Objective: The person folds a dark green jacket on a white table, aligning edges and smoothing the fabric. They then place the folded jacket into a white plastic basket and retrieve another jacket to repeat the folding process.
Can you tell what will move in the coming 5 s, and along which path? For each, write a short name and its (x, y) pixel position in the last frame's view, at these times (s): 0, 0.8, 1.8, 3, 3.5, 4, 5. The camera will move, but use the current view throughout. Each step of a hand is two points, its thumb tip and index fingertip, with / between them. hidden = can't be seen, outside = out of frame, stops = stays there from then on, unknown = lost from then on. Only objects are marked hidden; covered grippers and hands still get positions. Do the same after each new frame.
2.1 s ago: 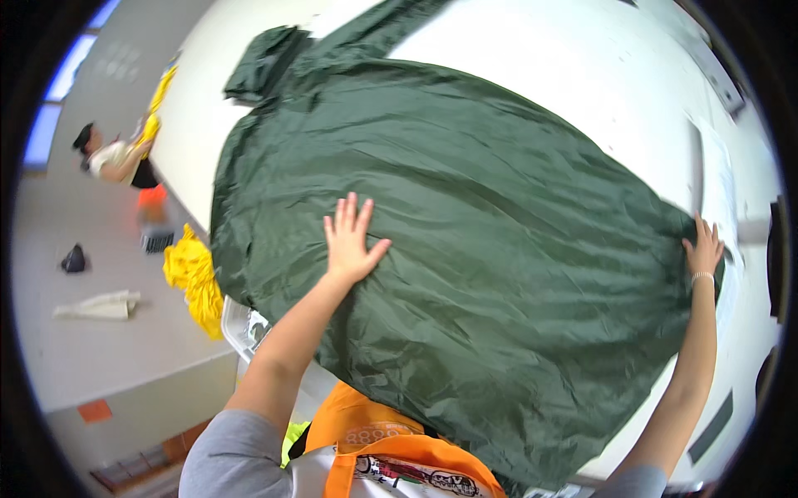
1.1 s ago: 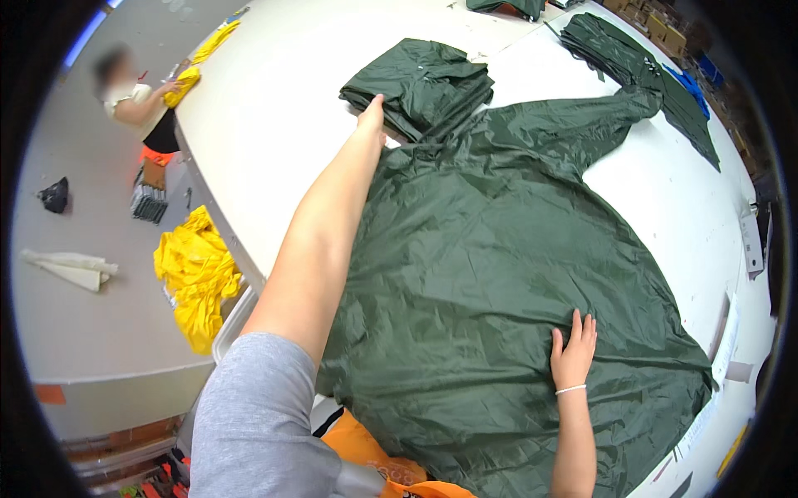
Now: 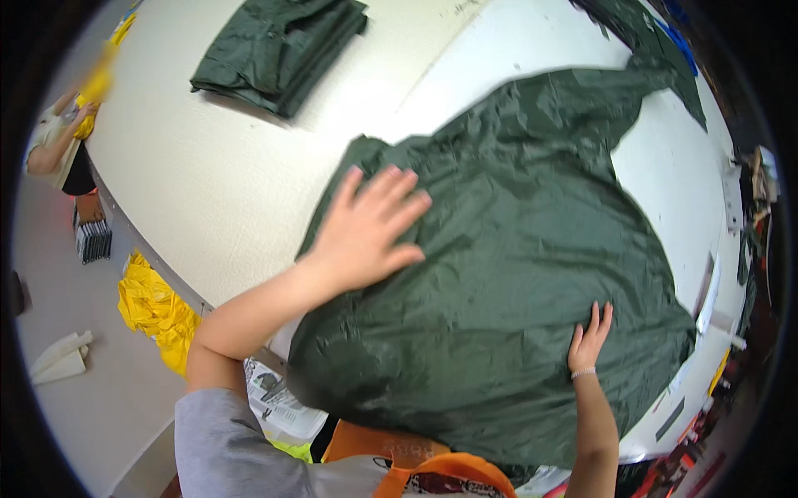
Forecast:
dark green jacket: (493, 280) (503, 319) (569, 356) (560, 400) (524, 314) (514, 291) (522, 296)
left hand: (414, 258)/(422, 195) (250, 337)/(234, 334) (248, 351)/(249, 338) (199, 357)/(210, 332) (299, 310)/(285, 289) (301, 242)/(286, 233) (296, 267)/(285, 254)
right hand: (582, 326)/(597, 304) (594, 422)/(610, 416) (605, 430)/(605, 432) (640, 420)/(638, 417) (589, 377)/(601, 358) (605, 340)/(621, 323) (378, 386)/(381, 361)

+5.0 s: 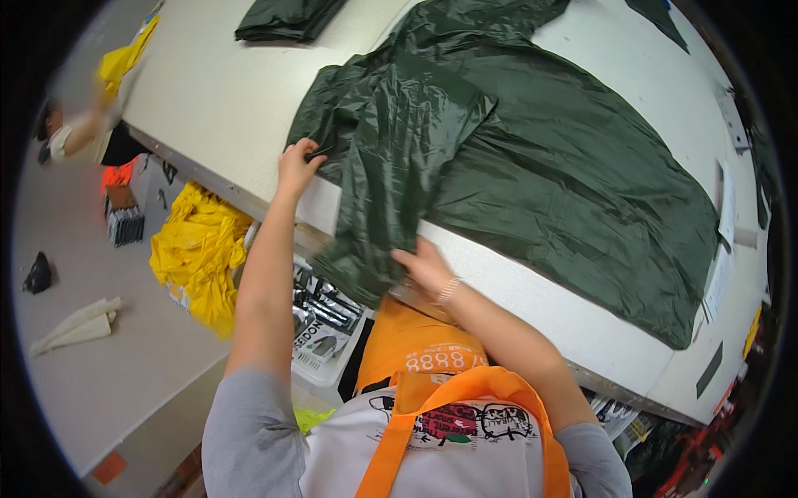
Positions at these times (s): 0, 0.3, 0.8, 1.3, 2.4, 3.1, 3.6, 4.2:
dark green jacket: (517, 162) (516, 163) (568, 185) (579, 175) (545, 191) (562, 237) (573, 270) (509, 264)
left hand: (322, 158)/(313, 147) (314, 158)/(316, 148) (491, 188)/(509, 157) (451, 179)/(456, 128) (423, 25)/(400, 21) (276, 91)/(276, 87) (266, 205)/(257, 188) (314, 254)/(319, 215)
right hand: (391, 252)/(396, 235) (642, 262)/(645, 269) (650, 287)/(644, 289) (655, 258)/(667, 239) (679, 226)/(675, 216) (678, 220)/(677, 191) (677, 337)/(680, 317) (614, 366)/(627, 346)

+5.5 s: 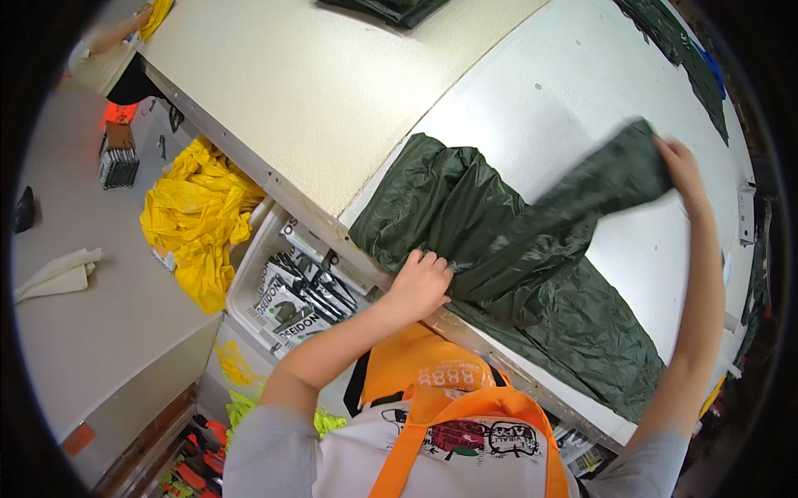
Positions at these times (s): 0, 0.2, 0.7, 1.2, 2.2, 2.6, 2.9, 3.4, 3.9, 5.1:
dark green jacket: (517, 268) (524, 270) (540, 310) (569, 307) (580, 318) (594, 337) (582, 320) (562, 266) (545, 250) (524, 246)
left hand: (444, 298)/(444, 281) (469, 310)/(469, 294) (466, 146)/(472, 121) (474, 150)/(484, 125) (502, 186)/(503, 146) (581, 331)/(608, 304) (575, 329)/(599, 302) (609, 322)/(605, 290) (602, 307)/(607, 285) (538, 324)/(542, 317)
right hand: (660, 144)/(656, 151) (756, 370)/(751, 355) outside (663, 373)/(652, 378) (613, 353)/(626, 344) (607, 394)/(615, 401) (610, 394)/(601, 400) (646, 396)/(649, 382) (580, 253)/(570, 218) (619, 272)/(618, 282)

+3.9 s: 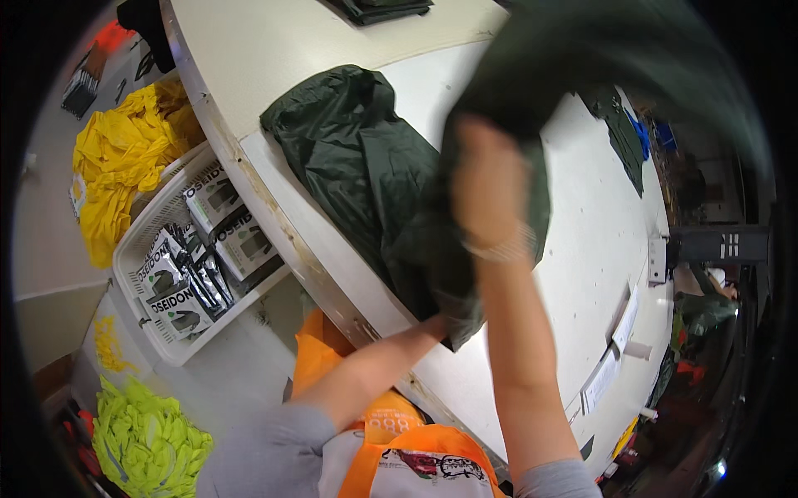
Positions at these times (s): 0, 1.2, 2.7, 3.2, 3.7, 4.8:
dark green jacket: (430, 205) (411, 216) (383, 159) (381, 154) (383, 144) (405, 165)
left hand: (492, 300)/(497, 281) (418, 312)/(424, 309) (316, 93)/(309, 96) (312, 93)/(298, 94) (312, 108)/(298, 84) (316, 130)/(323, 137)
right hand: (460, 157)/(453, 132) (511, 260)/(510, 277) (425, 108)/(432, 118) (405, 85)/(421, 91) (422, 79)/(417, 61) (441, 98)/(442, 116)

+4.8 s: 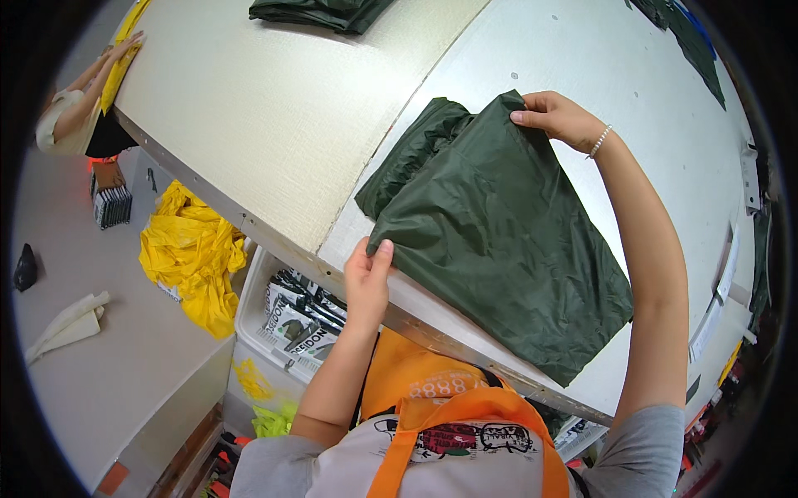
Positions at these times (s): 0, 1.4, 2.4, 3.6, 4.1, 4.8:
dark green jacket: (499, 237) (493, 228) (503, 242) (552, 297) (491, 263) (502, 269)
left hand: (385, 240)/(393, 230) (480, 206)/(478, 149) (469, 196)/(470, 146) (539, 271)/(556, 256) (487, 264)/(521, 265) (439, 301)/(389, 270)
right hand: (504, 114)/(513, 129) (475, 105)/(504, 117) (535, 219)/(558, 180) (592, 390)/(608, 366) (551, 236)/(568, 205) (569, 266)/(588, 245)

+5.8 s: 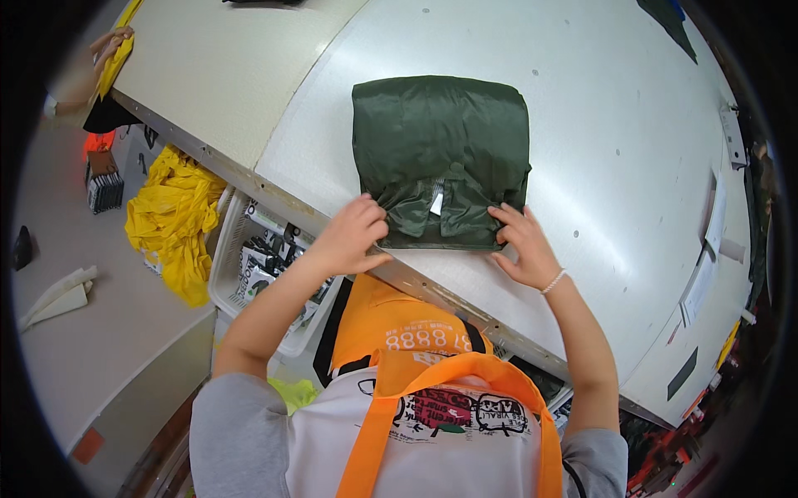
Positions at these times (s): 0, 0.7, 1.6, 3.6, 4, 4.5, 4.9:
dark green jacket: (440, 162) (450, 169) outside hidden hidden (395, 3) (395, 3)
crumpled dark green jacket: hidden hidden hidden (522, 402) (517, 396) (560, 445) (549, 481)
left hand: (383, 244)/(377, 232) (399, 156)/(353, 122) (252, 112)/(228, 102) (558, 370)/(588, 365) (554, 364)/(587, 361) (554, 380)/(579, 378) (549, 432)/(528, 426)
right hand: (504, 242)/(506, 241) (520, 175)/(539, 159) unknown

